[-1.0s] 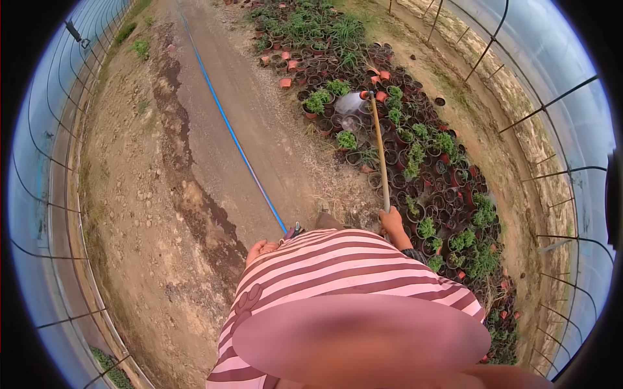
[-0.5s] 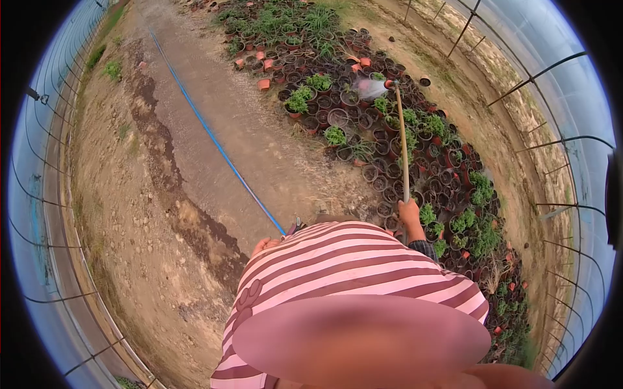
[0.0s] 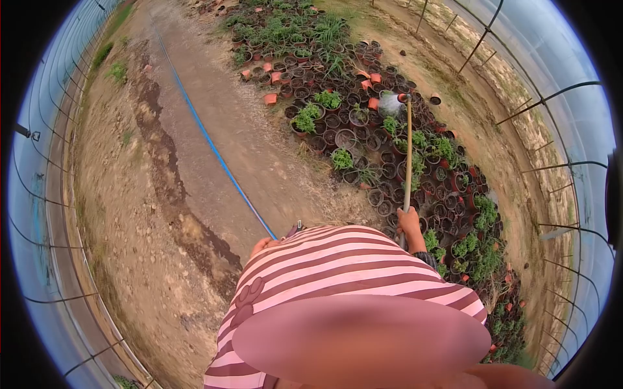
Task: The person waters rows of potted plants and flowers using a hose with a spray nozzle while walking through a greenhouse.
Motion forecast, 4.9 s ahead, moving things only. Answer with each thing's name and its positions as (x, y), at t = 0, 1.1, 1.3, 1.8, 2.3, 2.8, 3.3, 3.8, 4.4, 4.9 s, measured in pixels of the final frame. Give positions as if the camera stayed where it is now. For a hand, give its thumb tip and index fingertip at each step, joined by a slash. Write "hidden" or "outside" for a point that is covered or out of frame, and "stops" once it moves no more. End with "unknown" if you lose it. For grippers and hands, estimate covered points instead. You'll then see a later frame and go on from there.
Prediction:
long watering wand with red spray nozzle: (409, 156) (265, 54) (259, 50) (258, 36) (253, 17) (228, 15) (213, 19) (208, 20) (201, 25) (203, 33)
blue garden hose: (209, 141) (167, 89) (167, 86) (169, 55) (169, 44) (157, 38) (150, 36) stops
left hand: (268, 239)/(266, 244) (188, 149)/(192, 150) (185, 139)/(187, 142) (181, 96)/(180, 98) (179, 81)/(175, 83) (162, 66)/(159, 68) (155, 60)/(152, 61) (155, 60)/(153, 63) (152, 67)/(150, 70) (150, 65)/(148, 67)
right hand: (399, 209)/(403, 212) (266, 83)/(266, 85) (260, 75)/(259, 78) (257, 51)/(256, 55) (252, 29)/(252, 33) (225, 25)/(226, 28) (210, 28)/(211, 31) (206, 30)/(205, 33) (200, 36)/(199, 39) (201, 47)/(201, 50)

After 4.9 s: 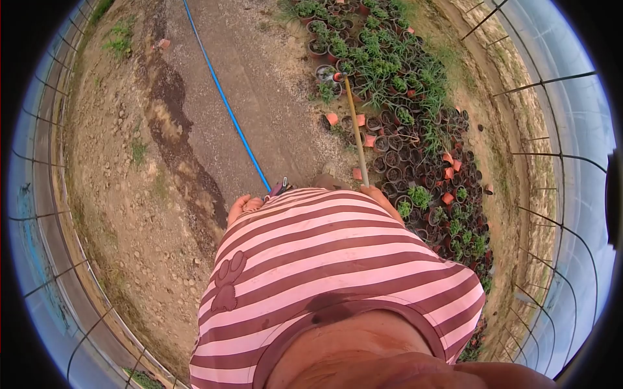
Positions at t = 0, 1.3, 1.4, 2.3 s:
long watering wand with red spray nozzle: (357, 133) (381, 111) (382, 107) (370, 122)
blue garden hose: (225, 101) (217, 87) (216, 86) (214, 90)
left hand: (248, 196)/(245, 205) (249, 190)/(247, 198) (250, 191)/(252, 193) (248, 189)/(245, 197)
right hand: (360, 185)/(358, 190) (373, 166)/(376, 170) (374, 165)/(377, 169) (365, 174)/(370, 177)

